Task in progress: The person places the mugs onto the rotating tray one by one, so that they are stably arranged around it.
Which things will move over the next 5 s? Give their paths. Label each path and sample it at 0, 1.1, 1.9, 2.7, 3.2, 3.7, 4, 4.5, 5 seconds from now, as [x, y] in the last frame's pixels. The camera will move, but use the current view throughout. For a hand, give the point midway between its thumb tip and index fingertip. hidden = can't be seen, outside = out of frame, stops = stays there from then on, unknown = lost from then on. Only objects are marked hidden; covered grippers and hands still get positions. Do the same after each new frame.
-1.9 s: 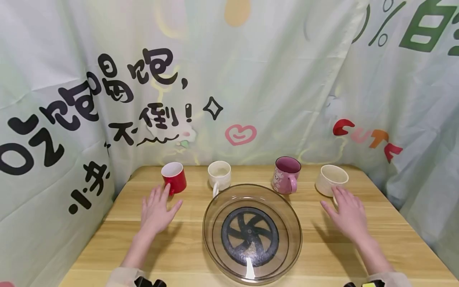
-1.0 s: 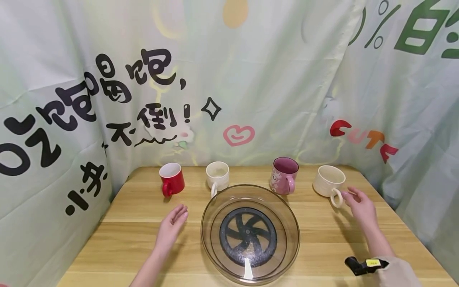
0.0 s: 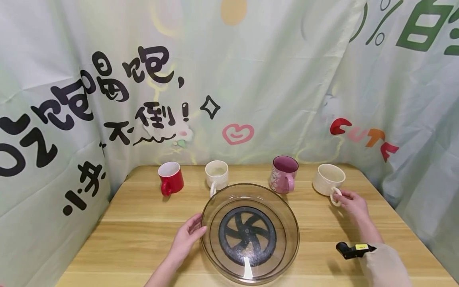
cream ribbed mug with ring handle: [329, 180] [328, 183] [328, 186] [325, 180] [289, 184] [267, 191] [260, 194] [255, 199] [252, 197]
right hand: [340, 194] [336, 195] [339, 197] [347, 200] [311, 202] [284, 205] [276, 208] [270, 212] [270, 211]

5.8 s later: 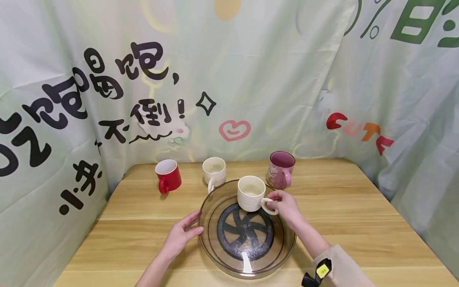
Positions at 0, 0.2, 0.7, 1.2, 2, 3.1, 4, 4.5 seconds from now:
right hand: [272, 202] [272, 200] [274, 198] [287, 189] [301, 174] [288, 174] stops

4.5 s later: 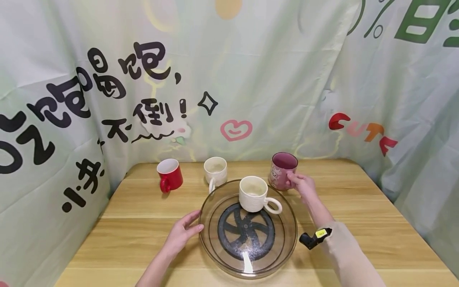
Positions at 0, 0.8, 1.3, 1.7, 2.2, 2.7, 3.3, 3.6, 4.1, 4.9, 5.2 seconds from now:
purple cartoon mug: [283, 171] [291, 171] [295, 169] [294, 171] [290, 180] [280, 193] [275, 206] [272, 211] [271, 216] stops
right hand: [291, 176] [302, 175] [309, 173] [312, 178] [316, 196] [306, 207] [298, 217] [295, 220] [292, 225] [291, 230] [292, 230]

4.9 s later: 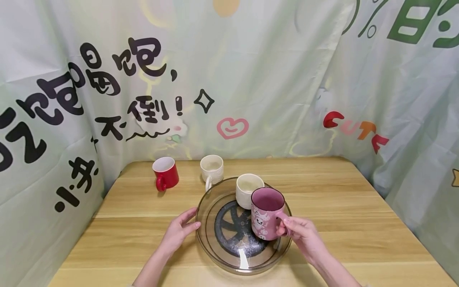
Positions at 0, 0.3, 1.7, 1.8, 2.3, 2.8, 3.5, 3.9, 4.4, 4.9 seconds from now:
right hand: [288, 226] [288, 226] [287, 228] [287, 228] [288, 230] [288, 229] [290, 232] [299, 227] [302, 216] [299, 219]

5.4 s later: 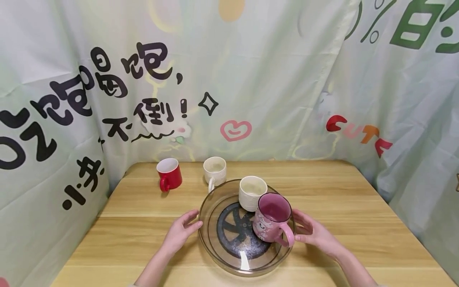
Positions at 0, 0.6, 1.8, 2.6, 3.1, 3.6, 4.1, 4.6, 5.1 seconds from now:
left hand: [203, 218] [193, 214] [156, 180] [166, 181] [167, 180] [170, 181] [170, 182] [165, 184] [168, 180]

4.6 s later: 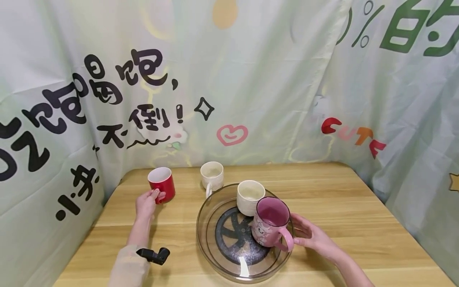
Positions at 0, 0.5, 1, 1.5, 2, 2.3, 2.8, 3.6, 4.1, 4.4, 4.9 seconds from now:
red mug with white interior: [161, 184] [167, 178] [178, 178] [202, 193] [221, 212] [229, 222] [237, 232] [244, 241] stops
left hand: [162, 190] [164, 186] [174, 189] [195, 209] [212, 228] [218, 236] [226, 244] [234, 249] [236, 250] [235, 249] [233, 255]

